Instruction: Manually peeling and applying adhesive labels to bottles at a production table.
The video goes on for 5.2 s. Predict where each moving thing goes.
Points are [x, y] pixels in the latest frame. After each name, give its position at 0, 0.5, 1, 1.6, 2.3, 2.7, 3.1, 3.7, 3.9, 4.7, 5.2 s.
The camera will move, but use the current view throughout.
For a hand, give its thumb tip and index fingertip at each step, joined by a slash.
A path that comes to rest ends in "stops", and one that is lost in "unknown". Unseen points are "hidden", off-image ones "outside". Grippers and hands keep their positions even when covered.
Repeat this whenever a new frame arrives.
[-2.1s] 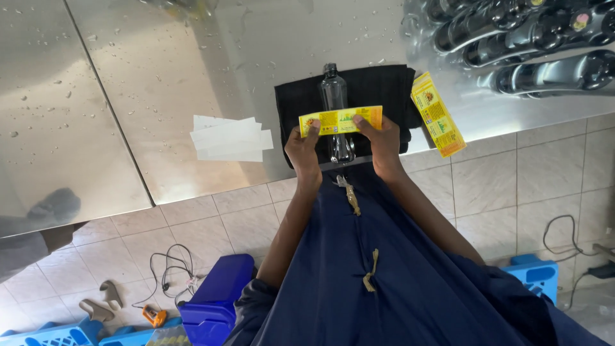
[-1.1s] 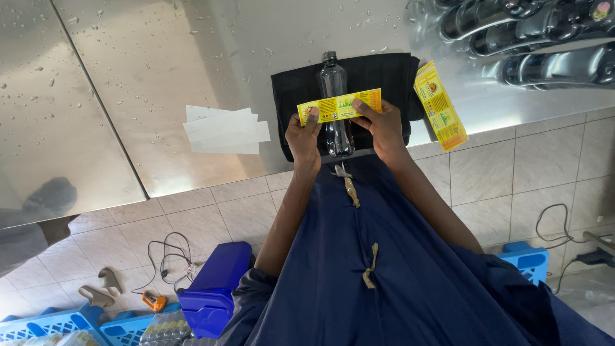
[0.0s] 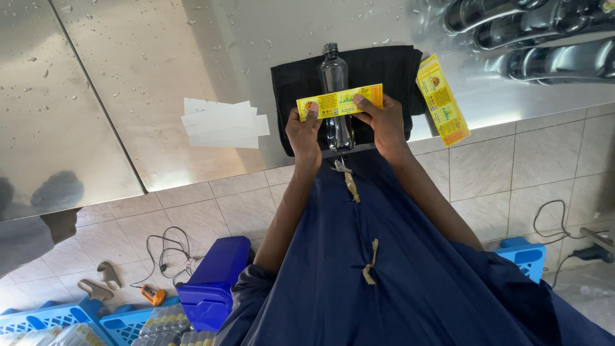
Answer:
clear plastic bottle: [336, 96] [336, 96] [336, 96] [336, 96] [334, 100] [385, 103] [406, 92] [408, 112] [427, 118] [423, 117] [377, 126]
yellow adhesive label: [339, 103] [340, 103] [340, 104] [339, 103] [338, 105] [373, 135] [414, 147] [451, 145] [473, 151] [458, 129] [403, 139]
left hand: [314, 105]/[310, 109] [314, 106]/[309, 110] [314, 105]/[310, 111] [316, 105]/[311, 112] [317, 103]/[314, 111] [354, 120]/[343, 108] [373, 144]/[369, 132] [375, 115]/[376, 88] [396, 117]/[404, 91] [437, 124]/[369, 98] [398, 136]/[353, 99]
right hand: [353, 97]/[357, 96] [353, 100]/[357, 97] [353, 100]/[357, 97] [351, 100]/[356, 99] [347, 99]/[354, 97] [341, 155]/[356, 100] [363, 140]/[382, 107] [418, 144]/[445, 112] [425, 150]/[451, 116] [419, 152]/[440, 123] [383, 146]/[409, 107]

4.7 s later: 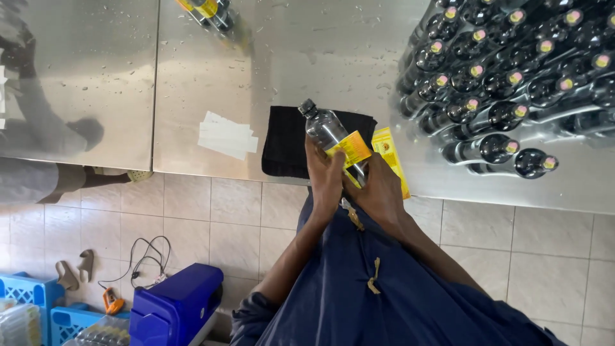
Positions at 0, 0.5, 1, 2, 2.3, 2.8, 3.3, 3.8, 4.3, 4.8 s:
clear plastic bottle: [335, 142] [300, 138] [253, 127] [264, 110] [269, 107] [216, 66] [194, 16] [188, 17] stops
yellow adhesive label: [349, 150] [308, 147] [257, 135] [274, 115] [280, 112] [224, 69] [201, 22] [194, 22] stops
clear plastic bottle: [420, 98] [420, 98] [420, 98] [420, 98] [420, 98] [420, 98] [420, 98] [399, 98] [317, 135] [313, 138]
left hand: [345, 151]/[308, 125] [318, 152]/[296, 121] [269, 131]/[255, 107] [295, 120]/[277, 105] [312, 124]/[305, 118] [238, 78]/[217, 66] [226, 24]/[188, 12] [256, 121]/[234, 101] [283, 146]/[285, 135] [282, 146]/[287, 137]
right hand: [341, 177]/[363, 162] [318, 167]/[337, 141] [288, 158]/[296, 131] [311, 142]/[304, 112] [309, 134]/[306, 104] [317, 153]/[337, 115] [387, 125]/[411, 103] [391, 107]/[420, 90] [310, 111]/[335, 107] [331, 146]/[336, 132]

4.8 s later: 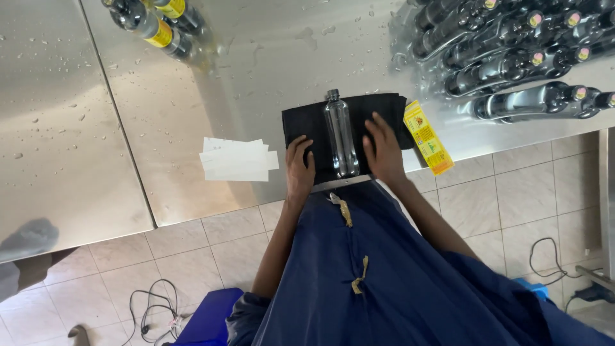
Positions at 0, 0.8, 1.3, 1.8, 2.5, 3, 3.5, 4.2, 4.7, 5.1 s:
clear plastic bottle: [341, 135] [332, 136] [324, 135] [332, 131] [337, 115] [337, 115] [340, 129] [332, 129] stops
yellow adhesive label: hidden hidden hidden hidden hidden hidden [422, 133] [385, 142] [362, 157] [356, 151]
left hand: [309, 153]/[312, 142] [343, 149]/[315, 130] [340, 149]/[307, 128] [345, 148]/[315, 128] [315, 164]/[337, 143] [368, 142]/[360, 106] [355, 148]/[358, 129] [363, 144]/[361, 127] [353, 153]/[352, 145] [287, 134]/[288, 128]
right hand: [365, 138]/[366, 121] [376, 154]/[371, 154] [361, 141]/[351, 135] [362, 139]/[354, 143] [334, 161]/[332, 125] [391, 154]/[366, 142] [405, 152]/[417, 140] [388, 146]/[391, 130] [359, 150]/[361, 139] [369, 167]/[371, 157]

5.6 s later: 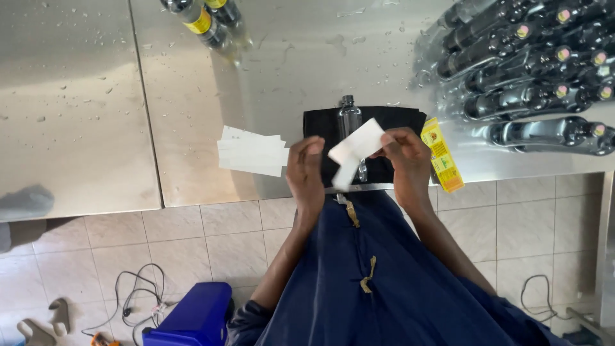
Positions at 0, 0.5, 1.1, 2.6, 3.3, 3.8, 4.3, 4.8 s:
yellow adhesive label: [359, 140] [348, 146] [406, 130] [352, 139] stops
white label backing strip: [345, 175] [320, 161] [249, 146] stops
left hand: [313, 148]/[315, 136] [311, 159]/[322, 150] [231, 150]/[205, 145] [340, 138]/[338, 145] stops
right hand: [385, 135]/[381, 137] [328, 165]/[324, 157] [421, 136]/[419, 136] [368, 135]/[369, 137] stops

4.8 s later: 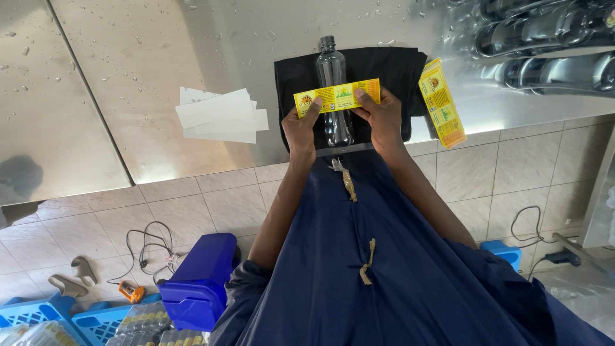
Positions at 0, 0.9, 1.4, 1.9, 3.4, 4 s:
clear plastic bottle: [333, 91] [364, 82] [358, 83] [321, 106] [295, 123] [296, 147]
yellow adhesive label: [337, 97] [357, 102] [367, 112] [350, 127] [328, 110] [329, 144]
left hand: [323, 98]/[320, 105] [347, 98]/[338, 99] [334, 112]/[334, 103] [300, 111]/[320, 91] [319, 107]/[281, 99] [325, 134]/[289, 127]
right hand: [356, 91]/[360, 89] [338, 143]/[349, 102] [330, 134]/[340, 112] [324, 150]/[343, 106] [324, 151]/[323, 127] [326, 145]/[315, 113]

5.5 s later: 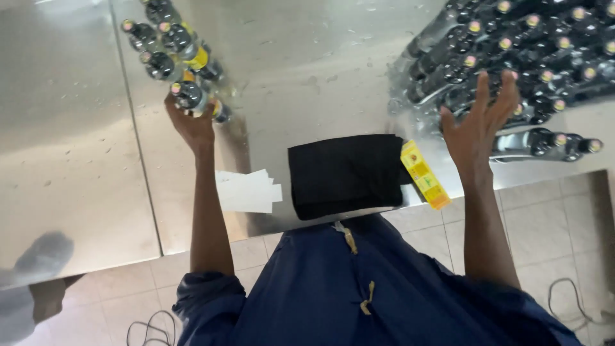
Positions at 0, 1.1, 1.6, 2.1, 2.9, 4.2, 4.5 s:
clear plastic bottle: [200, 101] [198, 88] stops
yellow adhesive label: [215, 108] [205, 93] stops
clear plastic bottle: [437, 82] [347, 174] stops
yellow adhesive label: hidden hidden hidden hidden [418, 169] [343, 202] [329, 198]
white label backing strip: hidden hidden hidden hidden hidden [302, 181] [331, 228]
left hand: [214, 102]/[177, 89] [323, 177]/[322, 165] [330, 181]/[332, 170] [327, 181]/[317, 162] [318, 182]/[323, 168] [283, 173]/[283, 165] [329, 189]/[320, 168]
right hand: [440, 100]/[482, 71] [329, 152]/[339, 144] [336, 145]/[344, 138] [358, 183]/[366, 158] [431, 179]/[426, 173] [356, 218]/[354, 201] [340, 191]/[341, 185]

